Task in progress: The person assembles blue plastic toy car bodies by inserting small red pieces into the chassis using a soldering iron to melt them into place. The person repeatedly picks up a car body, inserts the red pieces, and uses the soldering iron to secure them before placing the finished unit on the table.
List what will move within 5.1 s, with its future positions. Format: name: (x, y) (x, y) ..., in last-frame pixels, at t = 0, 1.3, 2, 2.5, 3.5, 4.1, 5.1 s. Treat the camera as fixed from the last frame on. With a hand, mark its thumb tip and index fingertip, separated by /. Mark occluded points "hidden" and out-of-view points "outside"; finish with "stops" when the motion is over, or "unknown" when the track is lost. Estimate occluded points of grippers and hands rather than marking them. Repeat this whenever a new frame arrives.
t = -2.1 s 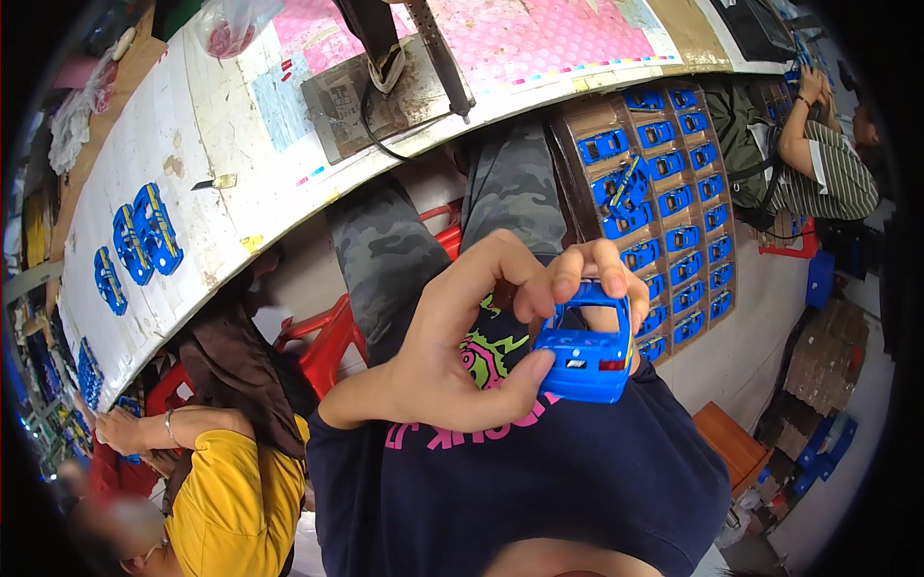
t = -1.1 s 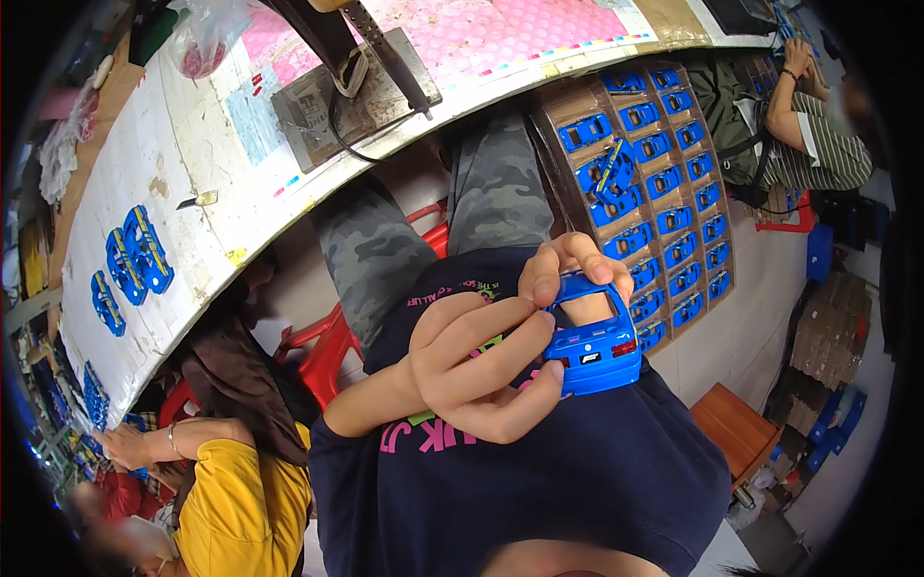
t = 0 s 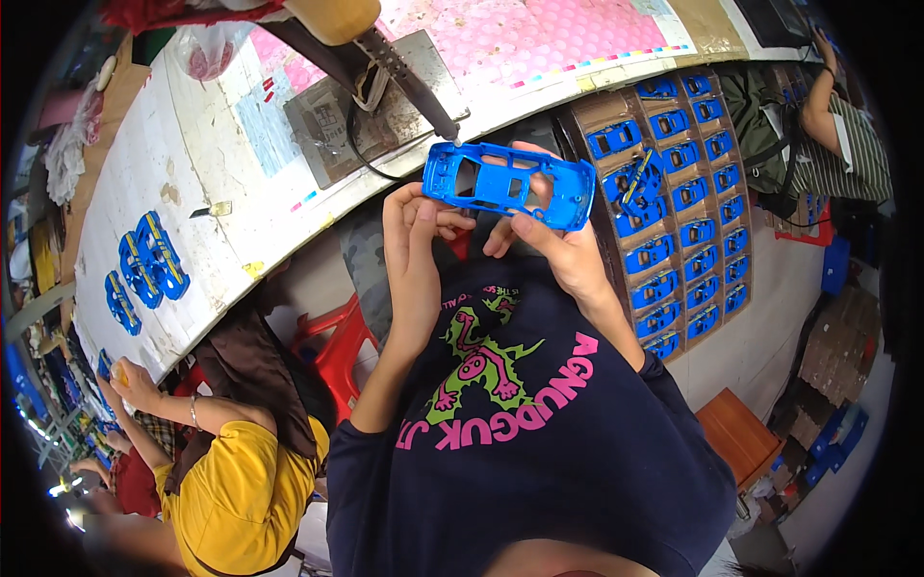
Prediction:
blue toy car body: (508, 185) (535, 160) (538, 158) (538, 158) (534, 162) (502, 250) (154, 271)
left hand: (421, 200)/(438, 190) (394, 172)/(446, 140) (396, 169)/(448, 138) (397, 168)/(448, 137) (419, 176)/(454, 146) (490, 276)/(474, 236) (232, 149)/(215, 138)
right hand: (518, 217)/(518, 149) (495, 219)/(538, 100) (497, 213)/(540, 95) (498, 208)/(539, 94) (496, 207)/(536, 101) (510, 274)/(525, 233) (433, 343)/(431, 321)

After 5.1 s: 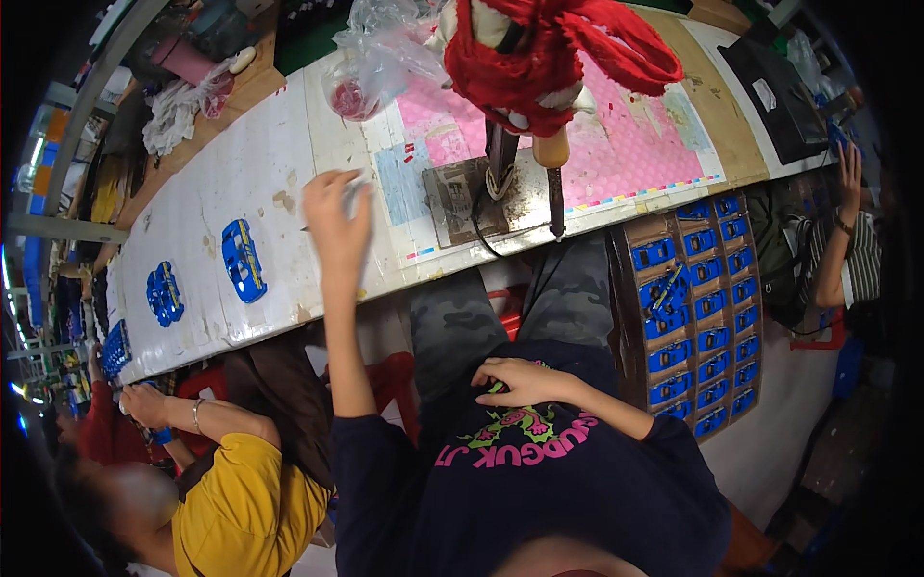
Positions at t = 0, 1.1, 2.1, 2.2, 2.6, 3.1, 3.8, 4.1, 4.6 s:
blue toy car body: hidden (721, 122) (756, 219) (739, 228) (717, 256) (618, 398) (619, 392) (620, 394) (631, 399)
small red plastic piece: hidden hidden (406, 240) (413, 245) (448, 296) (580, 393) (592, 404) (590, 408) hidden
left hand: (360, 189)/(347, 175) (386, 179)/(383, 180) (393, 239)/(406, 246) (402, 247)/(411, 253) (440, 301)/(439, 296) (563, 397)/(559, 386) (576, 412)/(570, 394) (580, 413)/(574, 390) (573, 414)/(611, 410)
right hand: (481, 401)/(481, 385) (679, 188)/(676, 172) (781, 204)/(756, 195) (770, 214)/(747, 199) (725, 286)/(723, 221) (651, 432)/(603, 368) (643, 431)/(595, 372) (644, 433)/(593, 374) (669, 429)/(587, 391)

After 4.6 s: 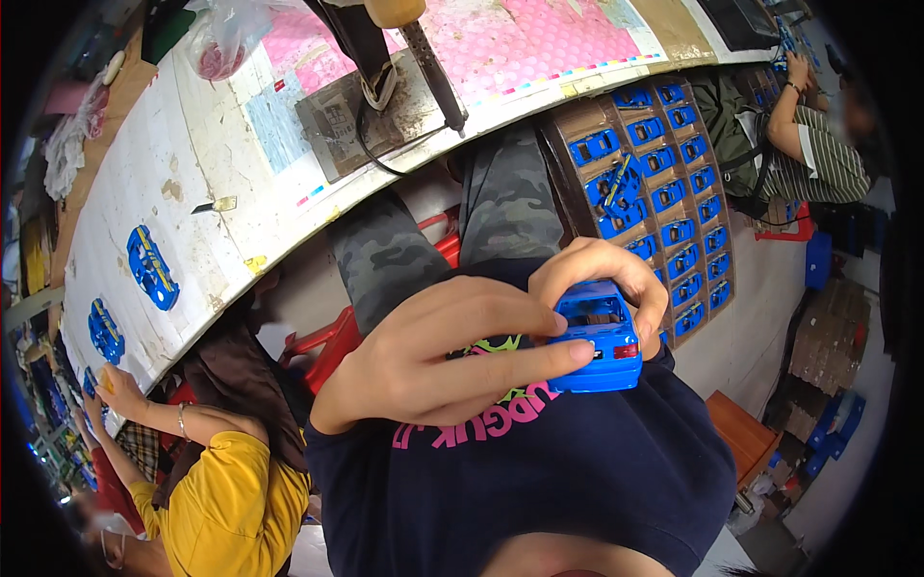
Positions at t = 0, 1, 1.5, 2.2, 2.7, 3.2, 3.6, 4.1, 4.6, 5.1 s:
blue toy car body: (593, 339) (544, 357) (541, 339) (529, 364) (522, 353) (559, 322) (558, 325) (577, 347) (548, 365) (513, 372)
small red plastic piece: hidden hidden hidden hidden (263, 114) (520, 329) (523, 334) hidden hidden hidden
left hand: (521, 360)/(569, 352) (361, 224)/(342, 214) (178, 93)/(173, 91) (276, 91)/(273, 84) (265, 128)/(255, 111) (483, 336)/(503, 328) (486, 345)/(513, 330) (516, 375)/(543, 355) (489, 395)/(523, 385) (463, 407)/(478, 396)
right hand: (652, 357)/(537, 322) (601, 329)/(506, 349) (585, 330)/(503, 328) (571, 361)/(495, 352) (580, 347)/(491, 336) (612, 325)/(497, 304) (615, 339)/(500, 312) (629, 356)/(511, 336) (607, 357)/(503, 358) (564, 367)/(483, 369)

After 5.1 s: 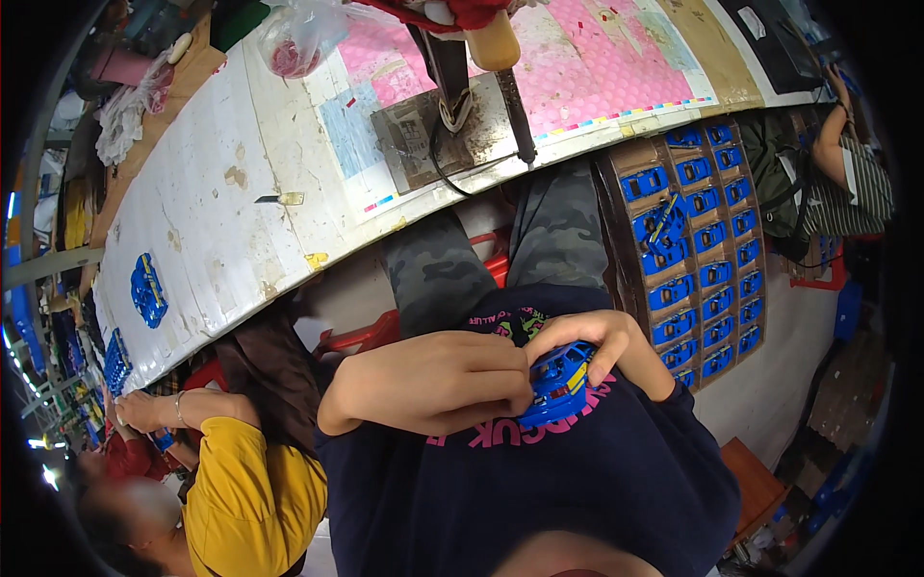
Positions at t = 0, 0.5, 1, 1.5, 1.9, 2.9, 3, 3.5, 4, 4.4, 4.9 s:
blue toy car body: (559, 385) (544, 393) (544, 372) (540, 358) (547, 358) (538, 373) (533, 374) (522, 386) (518, 387) (517, 391) (525, 388)
handful of small red pieces: hidden hidden hidden hidden hidden hidden (284, 47) (320, 124) (325, 136) stops
left hand: (506, 415)/(521, 405) (350, 72)/(348, 66) outside outside outside (306, 16)/(298, 20) (296, 66)/(289, 72) (331, 126)/(324, 119) (303, 129)/(319, 113) (329, 105)/(330, 98) (347, 95)/(343, 92)
right hand: (601, 388)/(524, 384) (584, 402)/(513, 390) (578, 385)/(511, 365) (567, 368)/(511, 342) (567, 370)/(511, 343) (562, 383)/(502, 362) (554, 383)/(497, 362) (544, 394)/(491, 377) (540, 396)/(490, 381) (541, 398)/(490, 383) (549, 405)/(497, 377)

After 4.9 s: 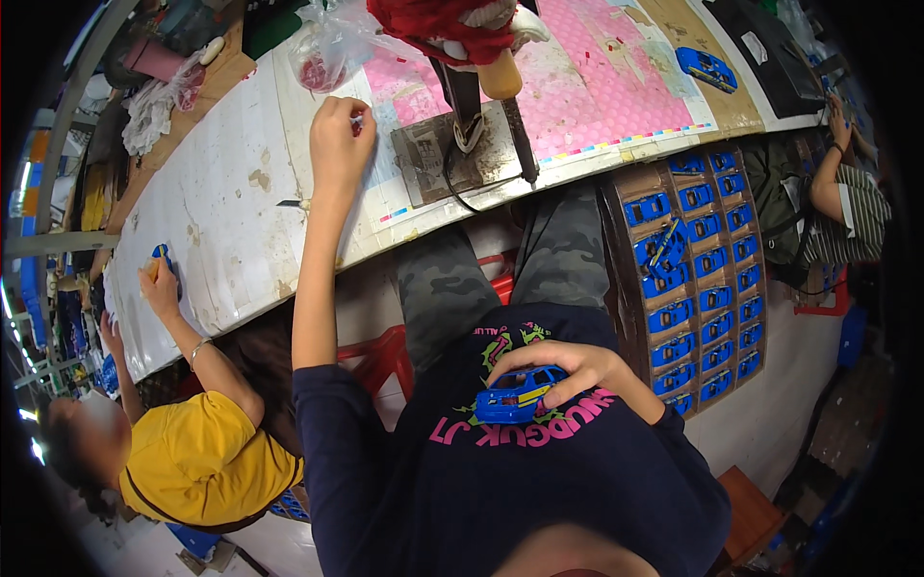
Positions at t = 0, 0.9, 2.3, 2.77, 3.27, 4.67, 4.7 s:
blue toy car body: (521, 395) (579, 358) (583, 374) (596, 384) (564, 402) (530, 396) (528, 396)
left hand: (370, 114)/(366, 110) (527, 344)/(535, 332) (555, 360)/(557, 337) (542, 392)/(577, 383) (505, 428)/(532, 415) (370, 125)/(367, 116) (371, 129)/(368, 120)
right hand: (543, 412)/(495, 383) (596, 399)/(564, 321) (608, 411)/(567, 336) (641, 411)/(562, 359) (605, 401)/(527, 396) (560, 399)/(499, 391) (558, 401)/(496, 392)

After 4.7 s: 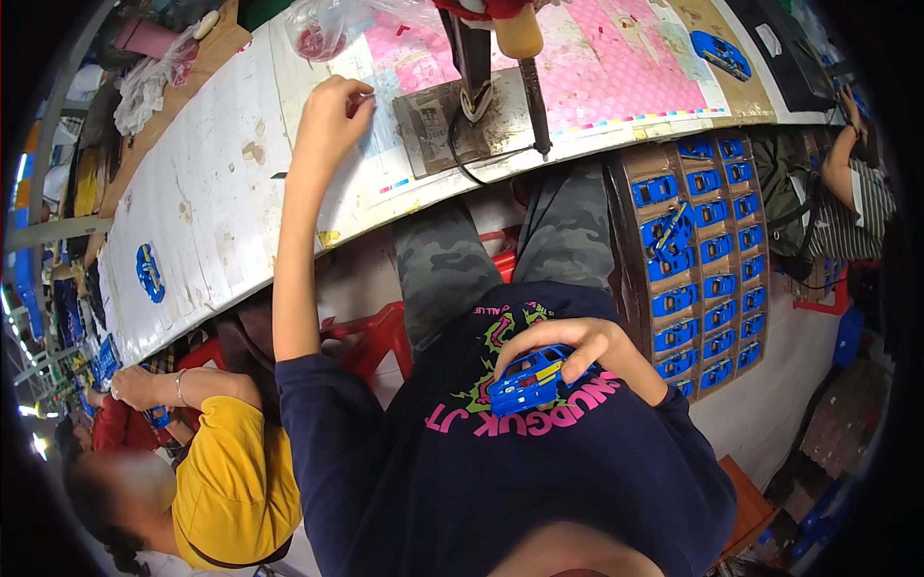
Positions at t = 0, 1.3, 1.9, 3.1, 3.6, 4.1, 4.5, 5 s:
blue toy car body: (534, 379) (570, 347) (572, 334) (585, 349) (608, 351) (589, 311) (549, 232) (579, 178)
small red plastic piece: hidden (527, 330) (532, 318) (548, 337) (582, 351) hidden hidden hidden
left hand: (369, 100)/(366, 90) (521, 332)/(526, 323) (523, 322)/(529, 303) (546, 341)/(551, 310) (565, 370)/(579, 330) (554, 324)/(553, 289) (501, 232)/(494, 228) (497, 196)/(510, 178)
right hand: (566, 385)/(501, 374) (590, 386)/(555, 307) (578, 371)/(566, 289) (604, 384)/(568, 308) (649, 383)/(574, 321) (629, 300)/(549, 289) (600, 275)/(585, 210) (588, 208)/(609, 159)

